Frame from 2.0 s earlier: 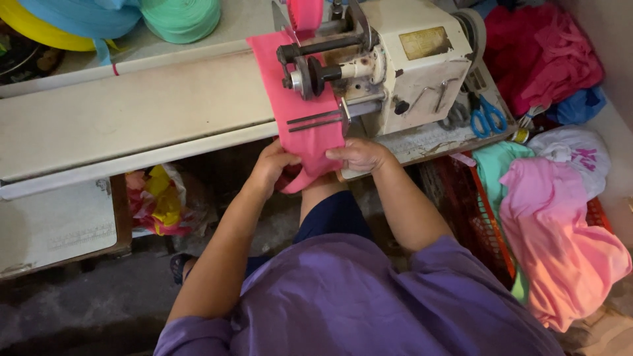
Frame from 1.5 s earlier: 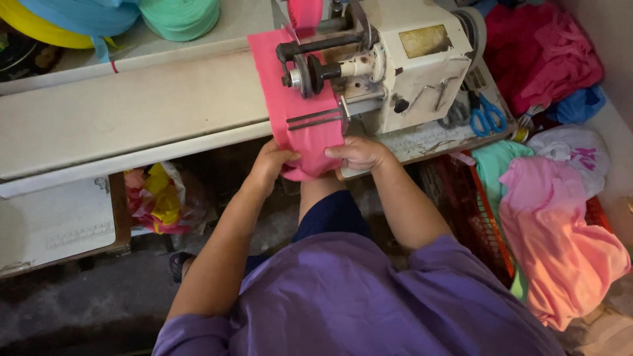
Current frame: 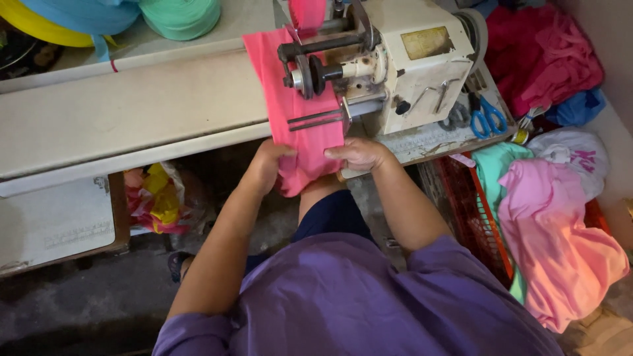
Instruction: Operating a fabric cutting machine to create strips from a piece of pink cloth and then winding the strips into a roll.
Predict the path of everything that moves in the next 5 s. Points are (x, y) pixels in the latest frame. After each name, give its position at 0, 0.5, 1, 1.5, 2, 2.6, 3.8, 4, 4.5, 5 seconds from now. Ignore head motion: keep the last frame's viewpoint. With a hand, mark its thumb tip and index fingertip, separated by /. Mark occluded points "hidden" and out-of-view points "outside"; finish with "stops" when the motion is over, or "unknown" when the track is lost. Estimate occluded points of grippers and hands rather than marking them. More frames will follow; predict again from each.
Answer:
pink cloth: (305, 121) (305, 123) (305, 120) (304, 119) (310, 120) (320, 125) (312, 120) (315, 121) (306, 121) (308, 120)
left hand: (297, 157)/(298, 151) (306, 153)/(306, 141) (302, 158)/(303, 145) (304, 156)/(306, 140) (303, 154)/(306, 138) (304, 152)/(306, 142) (308, 154)/(310, 141) (307, 154)/(309, 142) (304, 154)/(304, 146) (308, 156)/(309, 142)

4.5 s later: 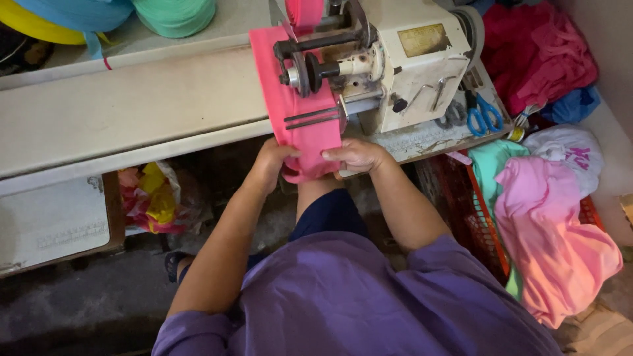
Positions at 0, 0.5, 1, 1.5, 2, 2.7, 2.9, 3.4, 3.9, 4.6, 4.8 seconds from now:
pink cloth: (304, 119) (305, 118) (304, 118) (307, 118) (323, 127) (327, 129) (327, 129) (322, 129) (317, 128) (311, 134) (311, 134)
left hand: (301, 152)/(301, 144) (306, 153)/(306, 139) (306, 154)/(307, 139) (304, 151)/(307, 135) (302, 150)/(309, 139) (301, 148)/(307, 136) (301, 148)/(307, 136) (306, 148)/(307, 135) (306, 153)/(311, 141) (269, 142)/(274, 137) (257, 114)/(267, 95)
right hand: (318, 154)/(315, 160) (322, 156)/(314, 158) (325, 161)/(320, 163) (326, 160)/(315, 159) (315, 159)/(310, 166) (324, 153)/(308, 158) (324, 154)/(309, 158) (323, 156)/(317, 160) (325, 156)/(316, 153) (290, 84)/(279, 71) (280, 73)/(274, 70)

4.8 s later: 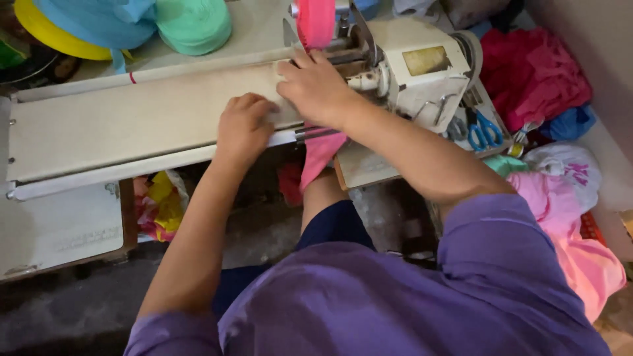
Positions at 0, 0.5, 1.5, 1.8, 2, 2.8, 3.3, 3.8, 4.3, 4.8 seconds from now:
pink cloth: (320, 146) (320, 146) (318, 136) (320, 135) (320, 133) (322, 129) (315, 133) (319, 139) (319, 135) (314, 127)
left hand: (267, 126)/(278, 109) (302, 100)/(302, 94) (300, 105)/(305, 88) (306, 110)/(307, 108) (310, 108)/(312, 103) (183, 92)/(190, 80) (285, 112)/(283, 95) (283, 110)/(282, 96) (284, 108)/(283, 95) (257, 84)/(253, 73)
right hand: (291, 89)/(285, 87) (288, 53)/(257, 36) (292, 56)/(255, 32) (294, 52)/(258, 31) (292, 53)/(257, 30) (293, 64)/(260, 51) (336, 171)/(332, 165) (342, 155)/(336, 156) (336, 164)/(327, 160) (334, 162)/(329, 165)

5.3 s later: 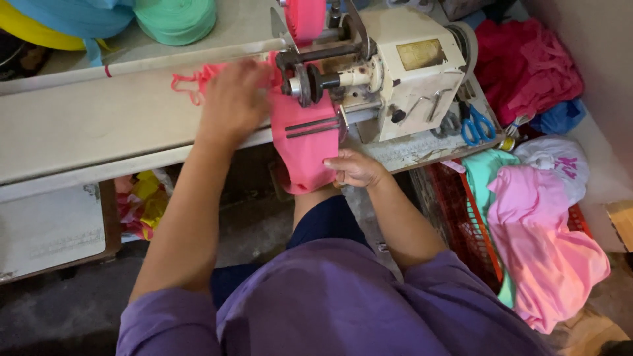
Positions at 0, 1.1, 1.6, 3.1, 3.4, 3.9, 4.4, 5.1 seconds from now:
pink cloth: (302, 127) (299, 116) (300, 116) (289, 120) (293, 120) (286, 118) (289, 120) (299, 113)
left hand: (249, 93)/(253, 74) (280, 157)/(279, 150) (288, 170)/(294, 150) (258, 107)/(256, 81) (260, 121)/(263, 101) (266, 125)/(267, 110) (270, 124)/(268, 94) (255, 93)/(253, 85)

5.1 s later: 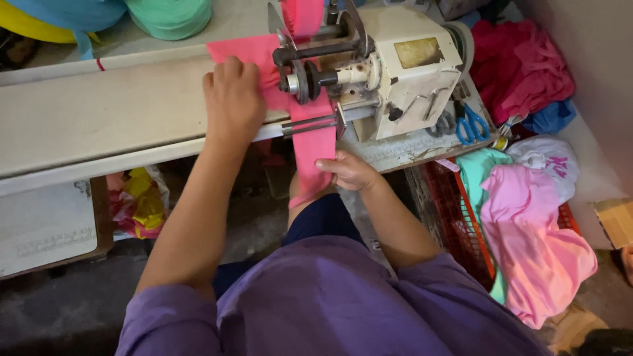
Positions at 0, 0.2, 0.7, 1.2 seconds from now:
pink cloth: (297, 109) (299, 108) (227, 62) (148, 123)
left hand: (252, 88)/(250, 79) (264, 97)/(262, 73) (205, 60)/(198, 35) (168, 187)/(144, 168)
right hand: (318, 163)/(307, 159) (316, 161)/(305, 165) (316, 152)/(302, 161) (353, 198)/(343, 196)

